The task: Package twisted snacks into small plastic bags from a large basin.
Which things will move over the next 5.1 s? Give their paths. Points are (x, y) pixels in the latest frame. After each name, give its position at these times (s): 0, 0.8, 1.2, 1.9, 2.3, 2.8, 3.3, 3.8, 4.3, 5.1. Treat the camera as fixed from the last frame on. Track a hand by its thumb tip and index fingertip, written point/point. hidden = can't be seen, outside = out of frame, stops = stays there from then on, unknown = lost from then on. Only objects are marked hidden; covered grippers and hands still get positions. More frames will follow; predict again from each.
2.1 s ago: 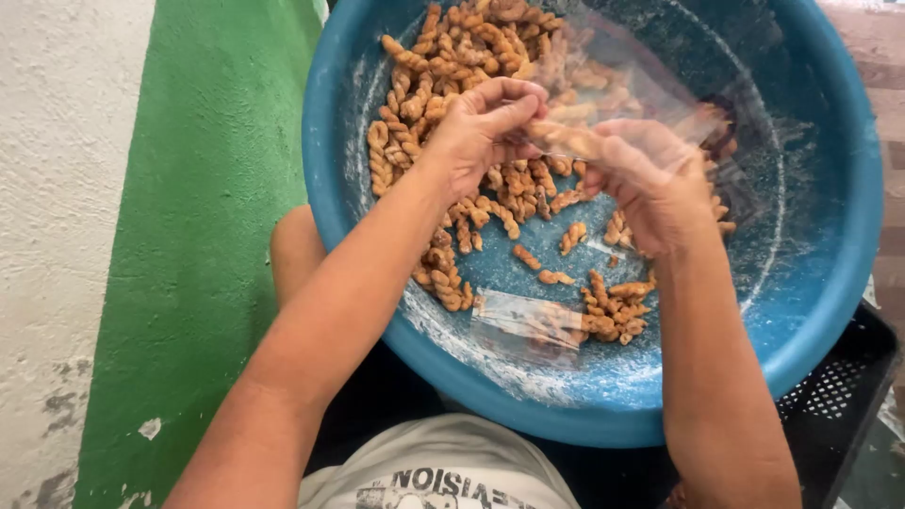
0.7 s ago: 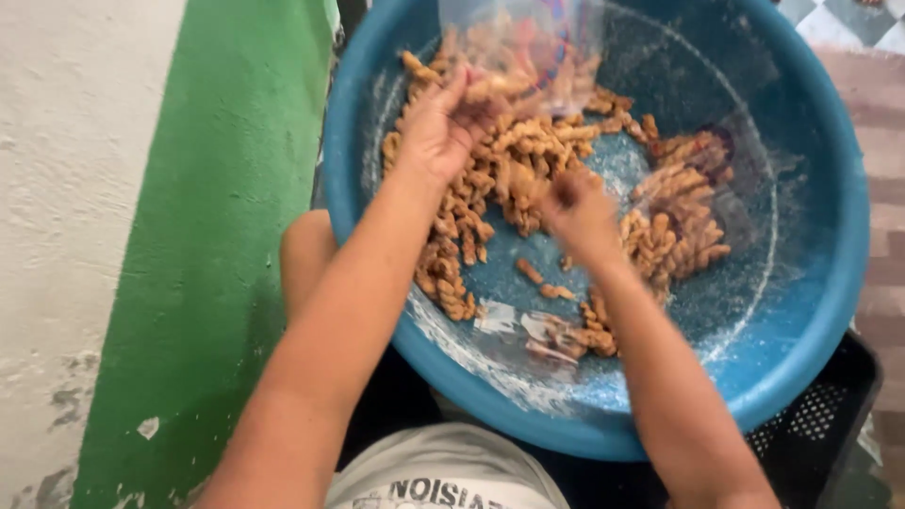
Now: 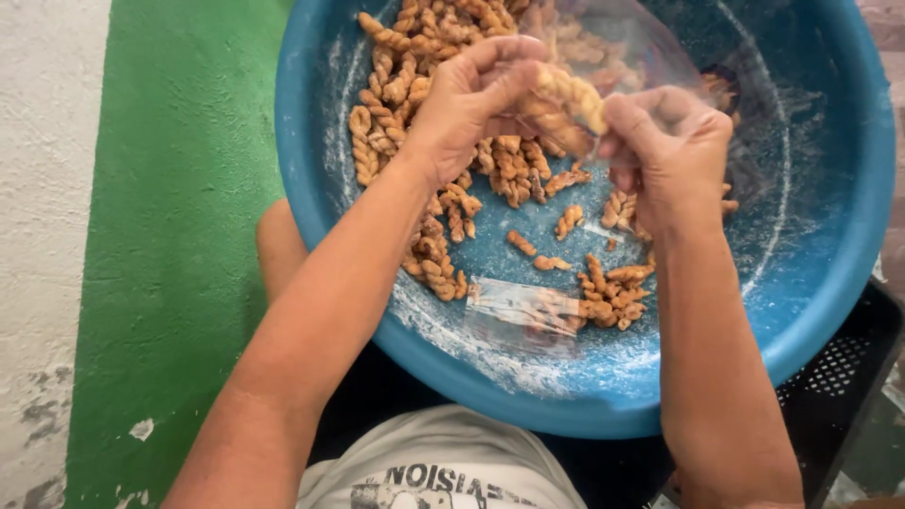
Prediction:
clear printed plastic bag: (608, 78) (526, 17) (528, 26) (549, 42) (560, 44) (561, 32) (557, 20) (568, 26) (552, 15) (484, 5)
golden twisted snack: (556, 124) (497, 53) (505, 62) (517, 84) (520, 82) (520, 80) (515, 74) (518, 72) (511, 60) (480, 73)
pale yellow twisted snack: (570, 93) (493, 20) (502, 30) (518, 54) (522, 52) (522, 50) (519, 44) (521, 41) (513, 29) (482, 47)
left hand: (536, 75)/(541, 58) (458, 26)/(460, 10) (469, 29)/(471, 16) (486, 44)/(485, 33) (487, 41)/(490, 27) (483, 35)/(487, 23) (480, 28)/(486, 14) (483, 26)/(490, 16) (472, 18)/(482, 10) (449, 21)/(460, 38)
right hand: (606, 101)/(615, 123) (456, 234)/(471, 220) (478, 211)/(478, 208) (500, 195)/(502, 172) (472, 235)/(485, 236) (480, 239)/(487, 230) (443, 232)/(459, 233) unknown

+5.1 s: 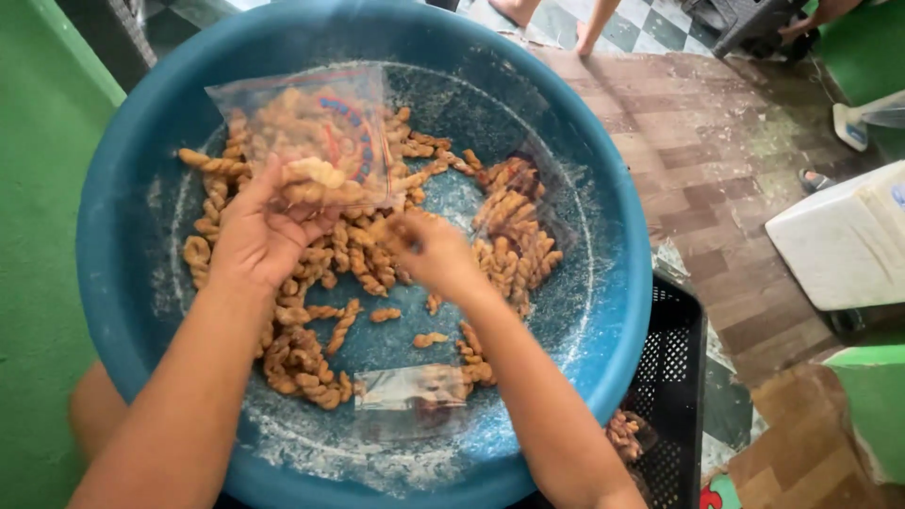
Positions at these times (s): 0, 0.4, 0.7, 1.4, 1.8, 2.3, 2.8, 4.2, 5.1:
clear printed plastic bag: (308, 139) (331, 151) (353, 154) (412, 176) (415, 185) (381, 168) (324, 142) (387, 190) (306, 141)
golden twisted snack: (318, 194) (339, 202) (344, 200) (387, 224) (396, 236) (369, 228) (336, 190) (369, 245) (321, 199)
pale yellow twisted snack: (315, 173) (334, 180) (344, 181) (381, 205) (401, 225) (379, 209) (317, 170) (371, 227) (303, 180)
long twisted snack: (385, 233) (470, 169) (457, 164) (440, 180) (388, 193) (353, 176) (305, 135) (371, 207) (292, 155)
golden twisted snack: hidden hidden hidden hidden hidden hidden (403, 234) (375, 181) (273, 128)
left hand: (277, 156)/(292, 167) (303, 161)/(313, 170) (302, 164)/(312, 162) (371, 200)/(379, 181) (392, 223)/(387, 198) (365, 195)/(372, 190) (245, 138)/(308, 146) (355, 187)/(369, 180) (207, 130)/(275, 130)
right hand: (391, 257)/(383, 227) (468, 171)/(484, 160) (467, 167)/(477, 154) (471, 180)/(477, 156) (426, 210)/(429, 190) (454, 180)/(456, 179) (370, 272)/(394, 252) (408, 184)/(410, 185) (349, 265)/(364, 245)

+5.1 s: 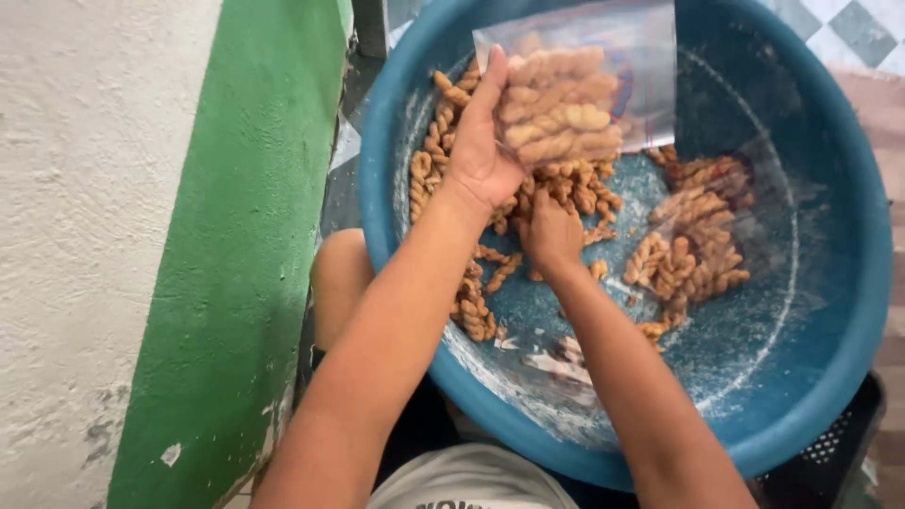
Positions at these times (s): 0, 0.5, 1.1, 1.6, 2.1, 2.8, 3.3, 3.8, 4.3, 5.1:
clear printed plastic bag: (580, 85) (603, 115) (639, 179) (621, 183) (608, 133) (592, 127) (616, 175) (623, 186) (614, 184) (616, 172)
golden twisted snack: (568, 146) (579, 173) (618, 227) (617, 232) (603, 185) (594, 175) (594, 218) (602, 228) (600, 224) (615, 221)
pale yellow twisted snack: (559, 123) (576, 152) (622, 207) (617, 213) (594, 165) (584, 157) (595, 200) (600, 211) (598, 207) hidden
long twisted snack: (560, 96) (580, 127) (630, 185) (621, 193) (592, 143) (580, 135) (593, 180) (594, 190) hidden hidden
golden twisted snack: (554, 65) (584, 97) (643, 162) (631, 170) (592, 116) (578, 112) (596, 157) (608, 169) hidden hidden
golden twisted snack: (544, 191) (739, 155) (685, 150) (632, 143) (591, 89) (574, 85) (603, 135) (617, 147) (608, 146) (627, 137)
golden twisted snack: hidden hidden hidden hidden (549, 226) (588, 220) (655, 176) (639, 201) (611, 190) (625, 189)
left hand: (501, 54)/(550, 68) (540, 72)/(581, 101) (626, 135)/(644, 162) (629, 146)/(641, 155) (544, 76)/(602, 96) (512, 76)/(576, 91) (559, 105)/(606, 138) (582, 115)/(620, 144) (623, 162)/(616, 139) (632, 158)/(617, 133)
right hand: (519, 218)/(540, 204) (763, 159)/(748, 172) (695, 180)/(726, 183) (679, 171)/(685, 180) (530, 259)/(531, 255) (597, 245)/(598, 244) (665, 208)/(674, 186) (670, 227)/(672, 204) (629, 193)/(651, 199) (660, 171)/(662, 181)

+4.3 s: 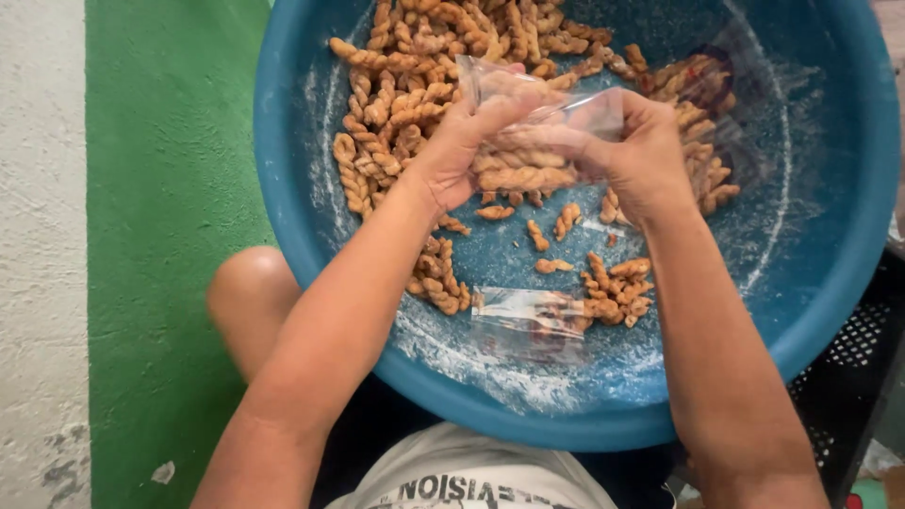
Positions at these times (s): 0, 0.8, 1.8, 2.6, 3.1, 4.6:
clear printed plastic bag: (540, 127) (546, 111) hidden (671, 83) stops
clear printed plastic bag: (529, 324) (529, 324) (539, 335) (541, 329) (571, 215) (565, 188)
golden twisted snack: (526, 178) (545, 171) hidden hidden hidden hidden
golden twisted snack: (516, 88) (537, 71) hidden hidden hidden hidden
golden twisted snack: (530, 137) (549, 132) hidden hidden hidden hidden
left hand: (529, 105)/(530, 76) (541, 97)/(531, 67) (561, 316)/(604, 311) (560, 320)/(594, 313) (562, 220)/(567, 185) (551, 149)/(552, 153)
right hand: (550, 137)/(576, 139) (591, 100)/(593, 113) (637, 111)/(631, 112) (601, 169)/(579, 158) (545, 222)/(549, 190) (582, 139)/(592, 122)

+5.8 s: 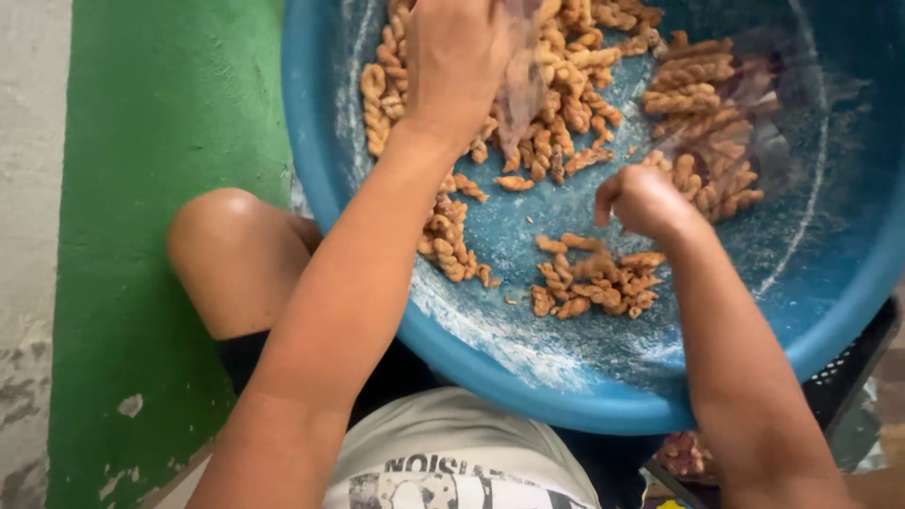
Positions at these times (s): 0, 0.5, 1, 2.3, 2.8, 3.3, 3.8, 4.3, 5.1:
clear printed plastic bag: (520, 78) (543, 82) (566, 86) (535, 45) (554, 78) (579, 103) (560, 121) (623, 40) outside
short twisted snack piece: hidden (589, 187) (582, 198) (581, 243) stops
golden twisted snack: hidden hidden hidden (589, 7) (563, 86) (558, 80) (554, 74) (550, 69) hidden
right hand: (624, 208)/(601, 215) (637, 168)/(604, 158) (591, 200)/(597, 190) (605, 31)/(615, 37) (576, 108)/(583, 74) (577, 85)/(595, 85) (535, 111)/(568, 119) (587, 115)/(581, 99) (582, 124)/(580, 111)

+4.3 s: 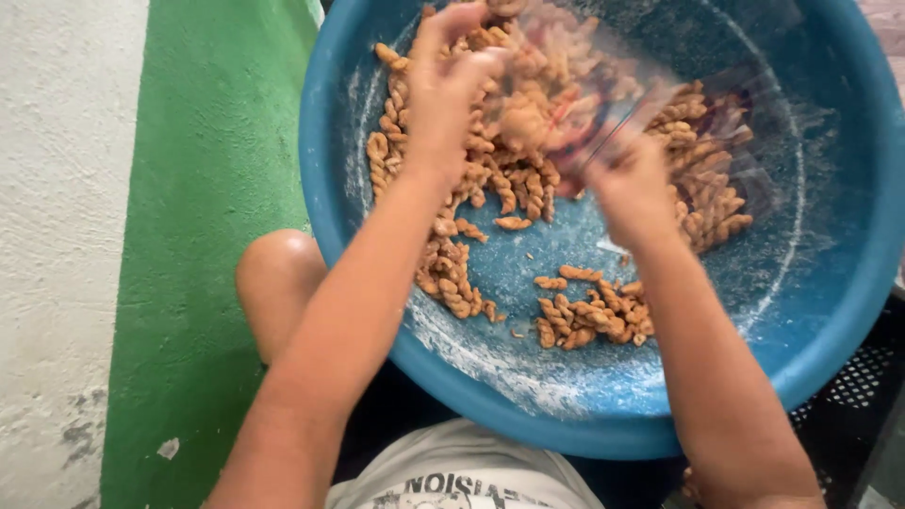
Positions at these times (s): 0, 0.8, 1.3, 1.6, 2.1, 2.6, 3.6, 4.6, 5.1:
clear printed plastic bag: (587, 92) (461, 27) (460, 12) (537, 0) (636, 70) (574, 52) (548, 14) (607, 96) (595, 80)
golden twisted snack: (526, 120) hidden hidden (482, 4) (553, 91) (518, 65) (513, 19) (560, 145) (529, 121)
thick twisted snack: hidden hidden (491, 142) outside (597, 68) (524, 38) outside (548, 109) (533, 91)
golden twisted snack: hidden hidden hidden hidden hidden hidden outside (572, 87) (553, 52)
left hand: (496, 66)/(490, 26) (430, 17)/(437, 10) (416, 12)/(423, 6) (449, 17)/(451, 8) (536, 71)/(535, 50) (509, 44)/(515, 23) (462, 17)/(480, 10) (575, 118)/(571, 74) (517, 53)/(541, 50)
right hand: (563, 156)/(557, 143) (563, 164)/(560, 153) (491, 137)/(496, 149) (751, 36)/(756, 57) (647, 75)/(659, 75) (570, 57)/(597, 77) (685, 27)/(692, 20) (603, 97)/(609, 96) (672, 71)/(675, 67)

